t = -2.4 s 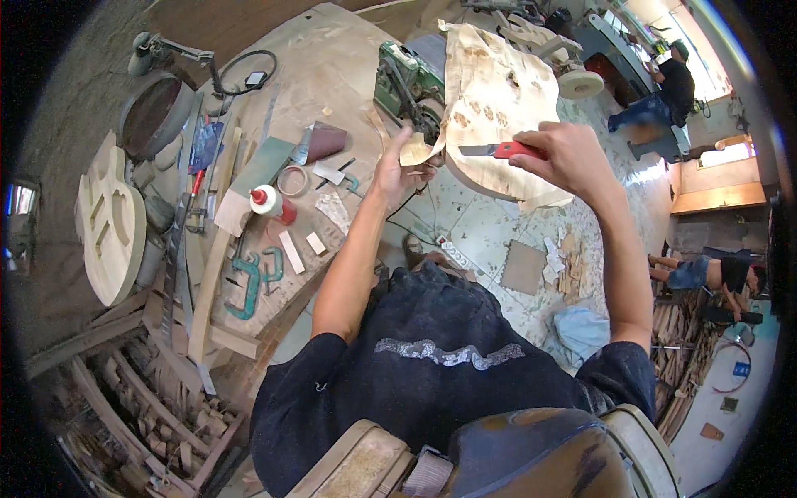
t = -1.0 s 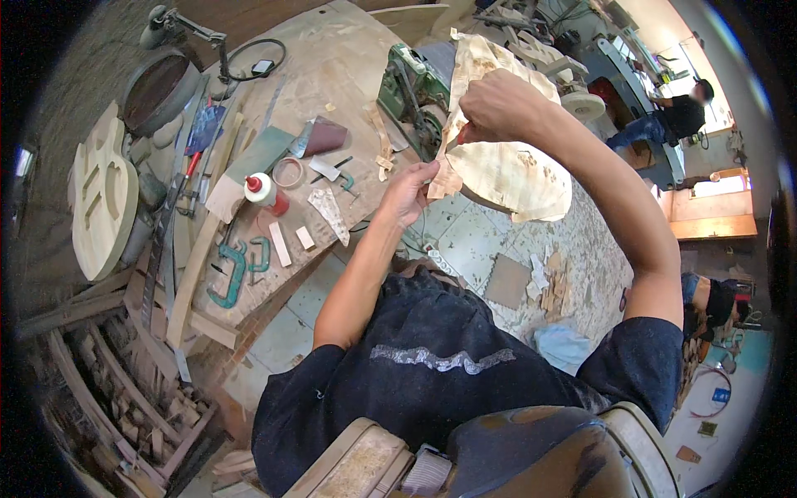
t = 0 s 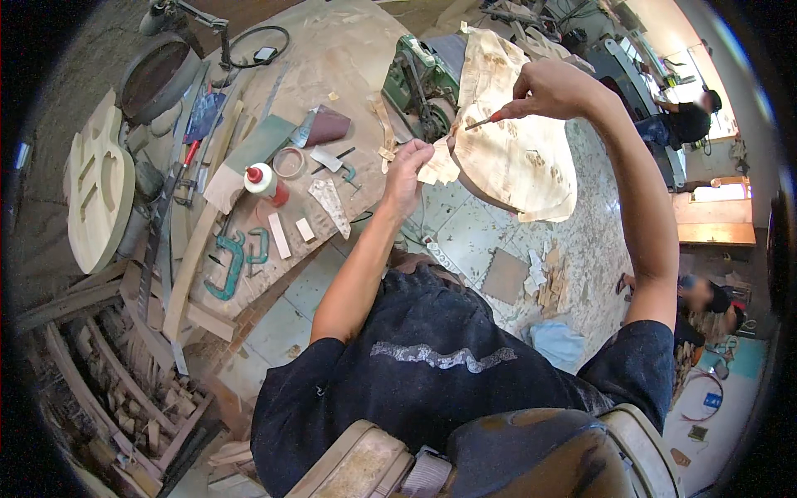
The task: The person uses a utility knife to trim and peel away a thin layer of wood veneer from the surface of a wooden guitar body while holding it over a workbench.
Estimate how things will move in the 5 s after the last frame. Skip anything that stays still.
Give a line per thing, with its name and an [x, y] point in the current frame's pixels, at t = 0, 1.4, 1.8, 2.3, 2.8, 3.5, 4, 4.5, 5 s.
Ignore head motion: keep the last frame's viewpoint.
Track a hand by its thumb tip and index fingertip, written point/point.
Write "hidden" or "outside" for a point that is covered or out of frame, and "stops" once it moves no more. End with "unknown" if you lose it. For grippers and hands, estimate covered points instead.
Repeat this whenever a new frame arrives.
red utility knife: [496, 117] [471, 137] [469, 138] [478, 125] [472, 124] [469, 121] [477, 118] [481, 108] [496, 98]
short veneer offcut: [438, 166] [439, 171] [440, 168] [440, 168] [440, 167] [446, 171] [461, 165] stops
left hand: [427, 148]/[431, 150] [433, 152]/[448, 150] [434, 151]/[446, 153] [434, 151]/[448, 149] [433, 149]/[446, 146] [438, 154]/[446, 154] [485, 178]/[472, 166] [484, 179]/[471, 174] [482, 182]/[467, 173]
right hand: [500, 118]/[532, 109] [473, 140]/[500, 124] [468, 140]/[498, 129] [480, 129]/[521, 111] [472, 128]/[504, 109] [473, 130]/[495, 116] [470, 125]/[509, 113] [475, 114]/[511, 100] [493, 98]/[525, 87]

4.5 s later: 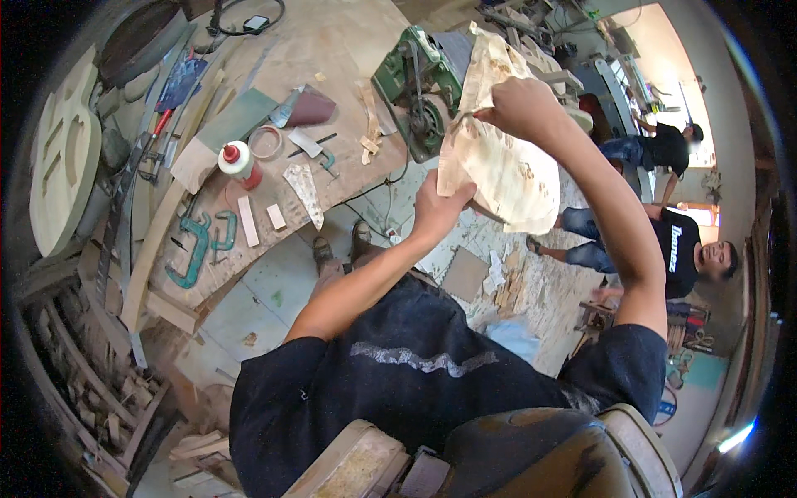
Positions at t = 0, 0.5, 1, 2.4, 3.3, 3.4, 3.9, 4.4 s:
red utility knife: [482, 113] [499, 106] [488, 118] [494, 71] [485, 69] [482, 69] [499, 82] [499, 92]
short veneer offcut: [450, 167] [449, 169] [426, 168] hidden hidden hidden hidden hidden
long veneer strip: [473, 70] [473, 70] [473, 70] [460, 76] stops
left hand: [472, 184]/[458, 177] [471, 187]/[454, 175] [455, 172]/[453, 172] [465, 85]/[466, 88] [467, 86]/[466, 89] [466, 85]/[466, 88] stops
right hand: [475, 119]/[513, 111] [497, 106]/[529, 100] [485, 116]/[522, 116] [498, 79]/[490, 69] [487, 77]/[491, 77] [487, 75]/[490, 74] [498, 79]/[504, 83] [497, 88]/[522, 101]

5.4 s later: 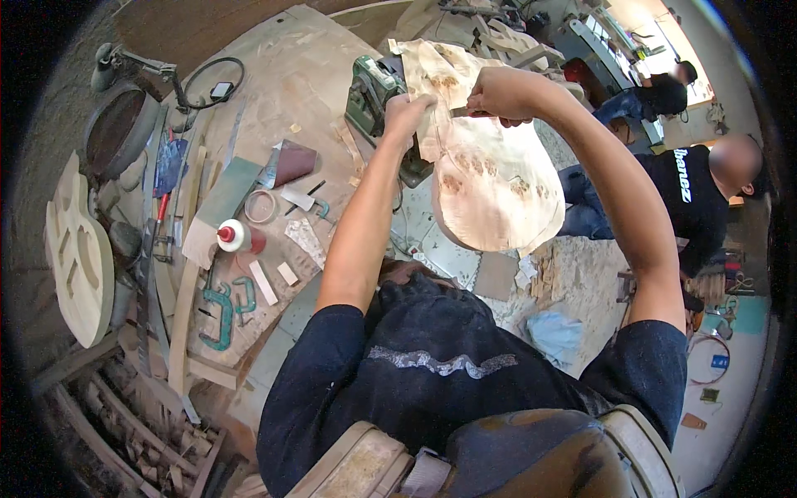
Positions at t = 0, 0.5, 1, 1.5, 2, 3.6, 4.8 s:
red utility knife: [471, 111] [471, 111] [472, 113] [483, 109] [473, 117] [462, 119] [465, 145]
left hand: [437, 95]/[434, 100] [441, 101]/[433, 97] [445, 101]/[439, 96] [446, 104]/[441, 97] [444, 106]/[439, 99] [441, 108]/[438, 98] [441, 120]/[438, 107]
right hand: [478, 106]/[501, 116] [469, 110]/[496, 115] [473, 110]/[503, 119] [485, 107]/[487, 107] [476, 113]/[486, 126] [456, 121]/[480, 133] [487, 148]/[464, 142]

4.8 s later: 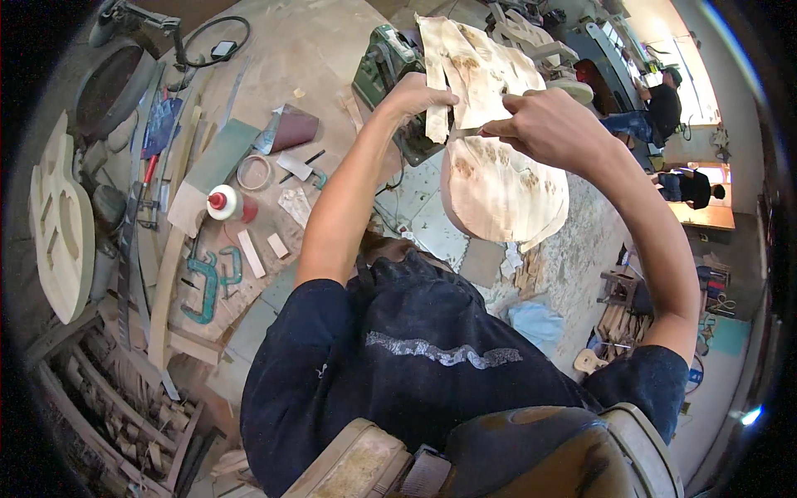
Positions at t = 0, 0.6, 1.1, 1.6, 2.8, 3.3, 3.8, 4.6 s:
red utility knife: [484, 131] [469, 123] [483, 118] [472, 119] [476, 105] [509, 70] [501, 68] [450, 35]
left hand: [455, 102]/[453, 89] [458, 101]/[453, 94] [459, 109]/[457, 100] [457, 107]/[453, 99] [460, 96]/[448, 95] [440, 96]/[430, 97] [433, 64]/[419, 80] [429, 60]/[422, 68]
right hand: [506, 138]/[484, 128] [492, 121]/[487, 121] [502, 118]/[494, 114] [486, 117]/[489, 113] [493, 103]/[499, 101] [524, 69]/[517, 65] [518, 75]/[506, 63] [454, 36]/[460, 31]

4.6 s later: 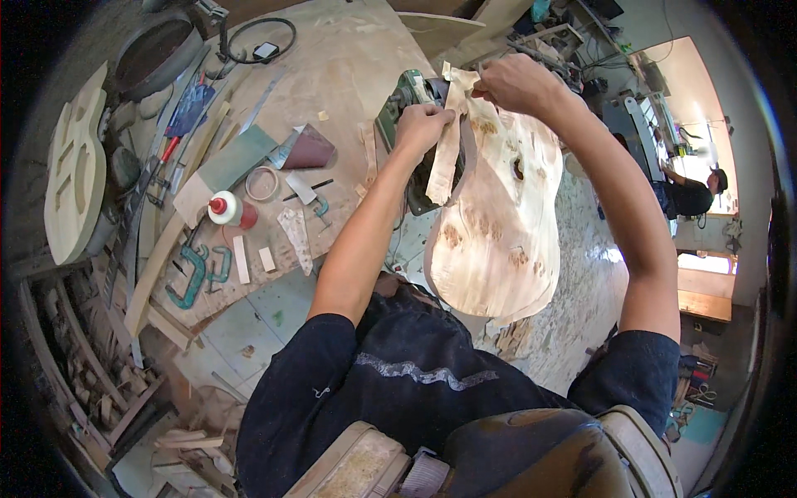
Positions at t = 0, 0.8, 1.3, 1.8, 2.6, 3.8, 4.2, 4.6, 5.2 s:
red utility knife: [477, 93] [484, 96] [484, 97] [482, 95] [474, 90] [478, 74] [482, 76] [486, 73] [524, 86]
long veneer strip: [450, 134] [452, 133] [448, 136] [443, 138] [439, 122] [461, 82] [447, 92] [432, 89] [383, 62]
left hand: [452, 114]/[445, 120] [444, 104]/[441, 114] [460, 82]/[437, 86] [458, 81]/[439, 83] [461, 82]/[444, 80] [460, 81]/[445, 81] [458, 82]/[447, 80] [448, 78]/[440, 78] [404, 49]/[396, 51]
right hand: [480, 96]/[488, 91] [486, 95]/[496, 89] [486, 96]/[502, 93] [488, 96]/[501, 89] [486, 92]/[494, 90] [478, 80]/[501, 71] [482, 80]/[503, 74] [486, 76]/[507, 72] [533, 87]/[535, 90]

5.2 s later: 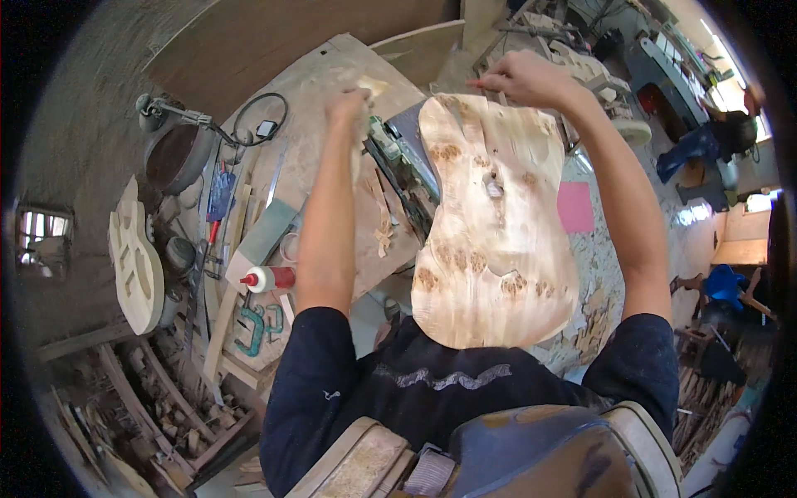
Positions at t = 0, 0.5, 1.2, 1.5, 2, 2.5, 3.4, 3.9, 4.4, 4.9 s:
red utility knife: [478, 83] [631, 219] [567, 300] [562, 305] [586, 313] [553, 315] [613, 216] [596, 203] [593, 212] [586, 210]
burl-veneered guitar body: [493, 218] [493, 218] [496, 225] [497, 227] [500, 225] [502, 223] [480, 192] stops
long veneer strip: [369, 102] [352, 191] [352, 191] [352, 191] [352, 191] hidden hidden hidden hidden hidden
left hand: [366, 91]/[362, 94] [374, 212]/[386, 213] [419, 204]/[431, 201] [401, 254]/[426, 252] [418, 322]/[421, 323] [430, 308]/[428, 287] [358, 220]/[365, 212] [357, 225]/[340, 232] [368, 219]/[351, 228] [365, 217]/[347, 227]
right hand: [484, 82]/[495, 81] [616, 221]/[611, 212] [544, 300]/[549, 300] [545, 309]/[546, 304] [586, 323]/[569, 314] [566, 304]/[547, 299] [622, 236]/[614, 214] [607, 214]/[593, 194] stops

